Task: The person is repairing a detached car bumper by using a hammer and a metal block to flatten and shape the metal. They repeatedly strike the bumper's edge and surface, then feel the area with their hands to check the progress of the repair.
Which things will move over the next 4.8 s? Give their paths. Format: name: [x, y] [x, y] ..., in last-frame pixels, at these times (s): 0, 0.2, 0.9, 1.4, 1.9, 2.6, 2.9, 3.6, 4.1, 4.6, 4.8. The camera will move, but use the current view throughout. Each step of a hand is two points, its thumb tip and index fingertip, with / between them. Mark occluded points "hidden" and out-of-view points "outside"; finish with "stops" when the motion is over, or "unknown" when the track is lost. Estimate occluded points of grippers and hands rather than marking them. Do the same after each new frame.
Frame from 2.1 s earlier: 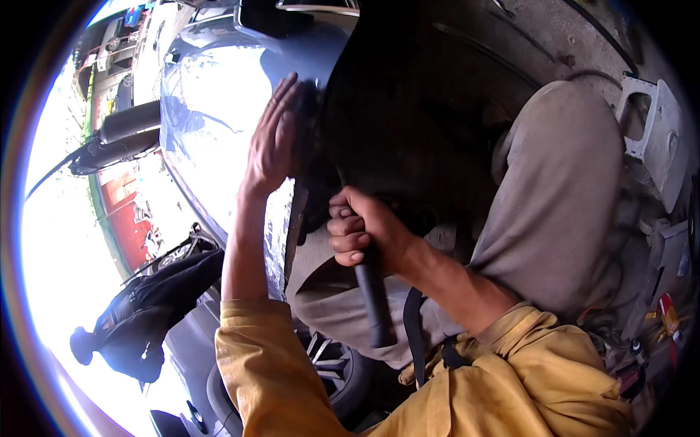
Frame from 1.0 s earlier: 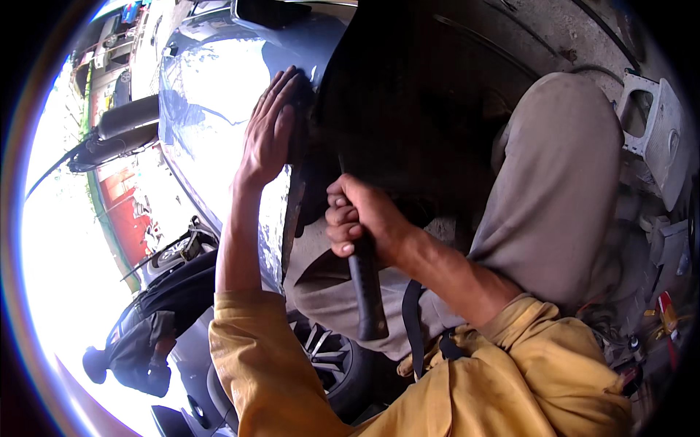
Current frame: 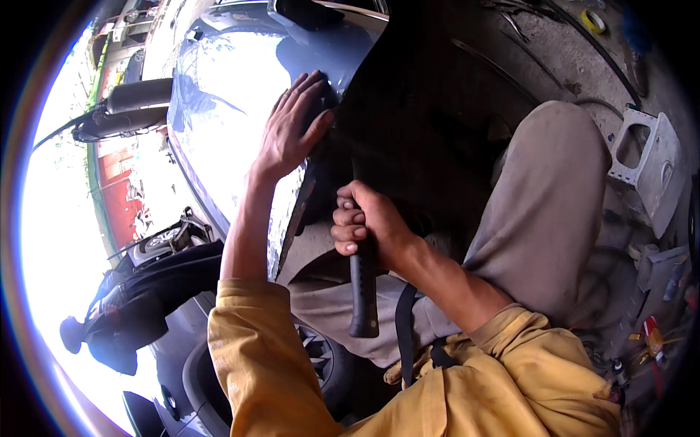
hammer with black grip: [359, 213] [373, 220] [368, 216] [380, 211] [368, 208] [391, 206] [355, 232] [400, 215] [369, 234] [382, 231] [364, 238]
flat rectangular metal block: [320, 111] [312, 139] [319, 133] [322, 130] [326, 119] [311, 142] [303, 148] [306, 161] [307, 159] [304, 166] [300, 167]
left hand: [326, 112]/[320, 82] [306, 141]/[305, 110] [304, 122]/[312, 100] [312, 120]/[320, 98] [316, 109]/[328, 87] [300, 136]/[309, 111] [294, 141]/[302, 113] [295, 160]/[302, 129] [296, 159]/[304, 129] [292, 166]/[305, 137] [290, 161]/[304, 137]
right hand: [341, 188]/[357, 205] [362, 198]/[374, 211] [368, 176]/[368, 210] [381, 178]/[374, 199] [368, 174]/[365, 205] [396, 177]/[388, 195] [350, 194]/[348, 226] [401, 185]/[395, 200] [365, 207]/[362, 230] [380, 211]/[375, 230] [356, 211]/[359, 233]

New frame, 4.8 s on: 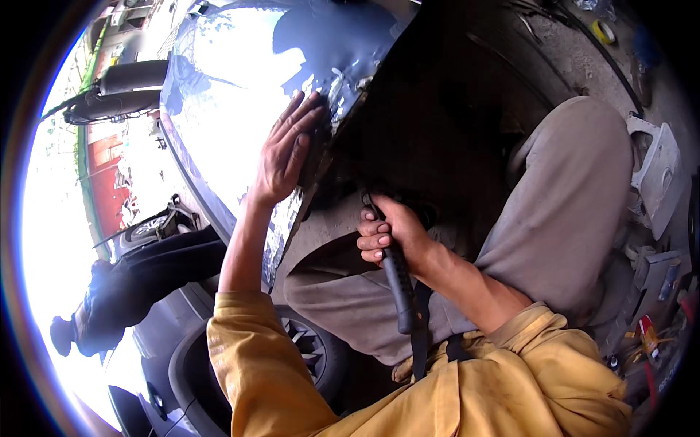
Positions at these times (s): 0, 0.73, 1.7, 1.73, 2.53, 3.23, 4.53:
hammer with black grip: [380, 219] [389, 212] [363, 241] [368, 244] [378, 223] [389, 201] [374, 217]
flat rectangular metal block: [315, 135] [320, 132] [299, 158] [299, 164] [315, 151] [324, 117] [332, 110]
left hand: [305, 128]/[321, 104] [309, 125]/[315, 95] [287, 155]/[294, 127] [289, 158]/[293, 129] [307, 141]/[310, 110] [314, 112]/[318, 80] [327, 99]/[339, 72]
right hand: [372, 188]/[375, 213] [391, 182]/[385, 202] [356, 214]/[359, 240] [359, 216]/[363, 240] [378, 197]/[374, 217] [388, 175]/[378, 196] [375, 174]/[369, 204]

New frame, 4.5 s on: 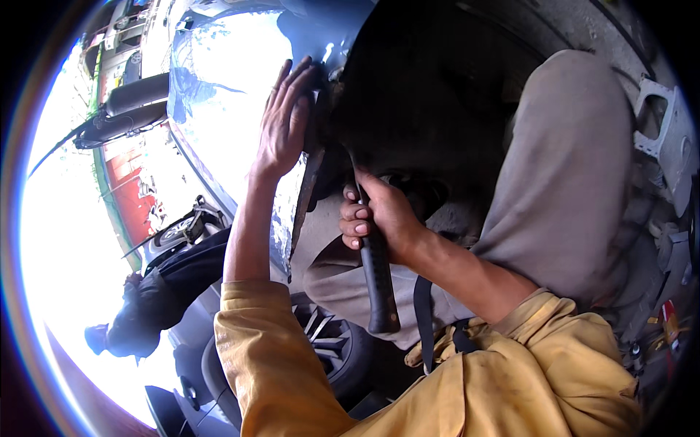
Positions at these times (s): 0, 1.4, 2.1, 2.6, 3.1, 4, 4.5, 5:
hammer with black grip: [364, 205] [399, 221] [368, 206] [359, 207] [379, 202] [373, 228] [375, 215] [365, 224]
flat rectangular metal block: [313, 107] [302, 191] [301, 136] [304, 123] [323, 120] [292, 183] [297, 164] [303, 150]
left hand: [304, 98]/[314, 70] [317, 198]/[298, 156] [290, 131]/[295, 107] [290, 117]/[298, 95] [334, 123]/[321, 91] [292, 183]/[280, 160] [289, 161]/[283, 140] [286, 147]/[285, 128]
right hand: [362, 163]/[358, 193] [403, 188]/[395, 214] [377, 177]/[361, 201] [355, 175]/[354, 205] [369, 173]/[370, 200] [368, 205]/[370, 227] [378, 189]/[375, 214] [365, 195]/[361, 219]

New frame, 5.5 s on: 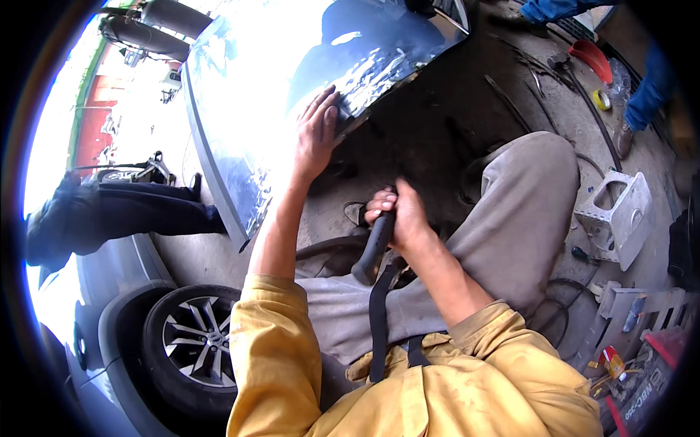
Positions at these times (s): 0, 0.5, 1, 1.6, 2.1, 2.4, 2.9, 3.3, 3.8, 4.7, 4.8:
hammer with black grip: [392, 199] [385, 208] [367, 216] [348, 212] [383, 202] [378, 200] [393, 200] [424, 190] [373, 226] [342, 227] [343, 229]
flat rectangular metal block: [339, 118] [305, 148] [324, 133] [316, 135] [341, 113] [338, 116] [342, 115] [304, 152] [287, 169] [300, 159] [300, 159]
left hand: [332, 111]/[335, 94] [297, 143]/[297, 125] [314, 124]/[320, 110] [309, 125]/[315, 113] [328, 97]/[334, 88] [330, 105]/[335, 95] [336, 104]/[342, 94] [301, 148]/[302, 134] [280, 163]/[279, 151] [294, 148]/[296, 135] [294, 152]/[297, 138]
right hand: [398, 174]/[391, 190] [394, 184]/[385, 200] [368, 194]/[360, 209] [346, 184]/[342, 206] [389, 178]/[379, 188] [383, 177]/[379, 192] [400, 178]/[396, 191] [429, 170]/[425, 184] [370, 203]/[368, 222] [337, 199]/[337, 220] [340, 206]/[338, 226]

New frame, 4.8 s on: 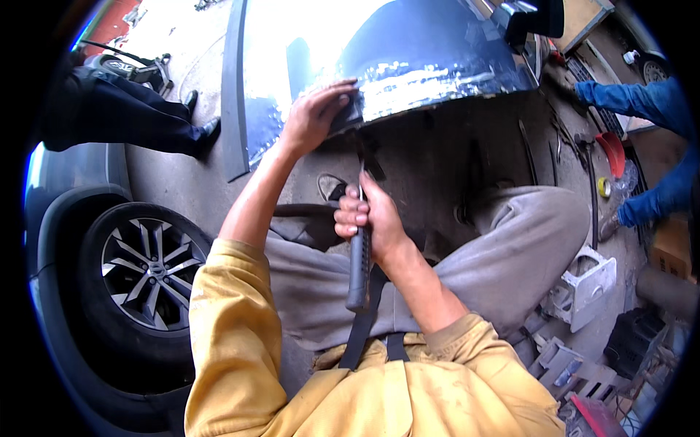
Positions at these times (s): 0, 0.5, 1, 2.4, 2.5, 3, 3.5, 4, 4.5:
hammer with black grip: [362, 199] [370, 217] [345, 211] [451, 216] [455, 223] [469, 212] [454, 152] [429, 153] [402, 144]
flat rectangular metal block: [346, 111] [309, 118] [316, 123] [407, 147] [413, 145] [406, 136] [407, 133] [402, 136] [381, 137]
left hand: [345, 101]/[353, 90] [307, 102]/[314, 93] [314, 102]/[319, 93] [371, 138]/[393, 135] [372, 137]/[395, 128] [378, 140]/[396, 121] [378, 132]/[395, 108] [377, 135]/[393, 111] [354, 139]/[368, 118]
right hand: [366, 175]/[360, 194] [372, 191]/[367, 206] [348, 185]/[345, 202] [465, 195]/[445, 214] [470, 198]/[451, 217] [481, 189]/[463, 213] [438, 151]/[445, 160] [421, 152]/[430, 155] [391, 148]/[400, 148]

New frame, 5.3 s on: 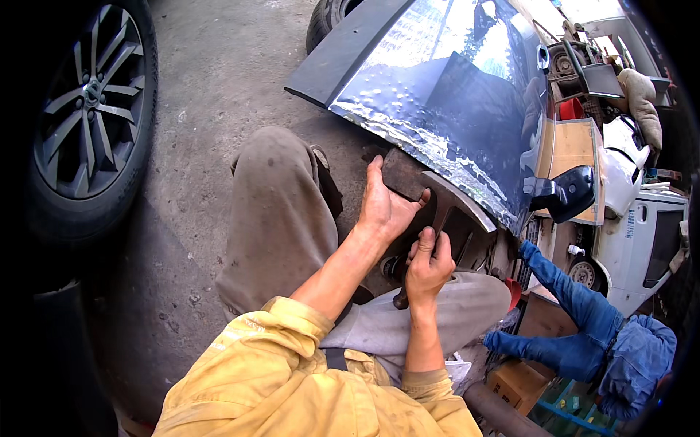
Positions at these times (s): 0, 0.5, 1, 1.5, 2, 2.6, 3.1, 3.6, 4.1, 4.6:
hammer with black grip: [434, 235] [432, 221] [331, 199] [310, 192] [325, 197] [307, 215] [312, 222] [335, 195] [327, 185] [313, 184]
flat rectangular metal block: [404, 174] [355, 172] [371, 79] [334, 84] [313, 69] [315, 73] [312, 72] [326, 70] [311, 68] [298, 73]
left hand: [380, 157]/[409, 154] [323, 145]/[344, 153] [379, 85]/[367, 69] [372, 67]/[362, 52] [363, 51]/[348, 37] [356, 59]/[347, 42] [352, 57]/[343, 40] [364, 62]/[352, 41] [331, 61]/[341, 44] [305, 66]/[329, 48]
right hand: [428, 229]/[422, 240] [428, 227]/[403, 229] [344, 181]/[330, 193] [322, 176]/[308, 186] [330, 190]/[325, 190] [310, 205]/[307, 208] [310, 204]/[304, 203] [341, 180]/[333, 205] [335, 170]/[325, 186] [318, 173]/[311, 188]

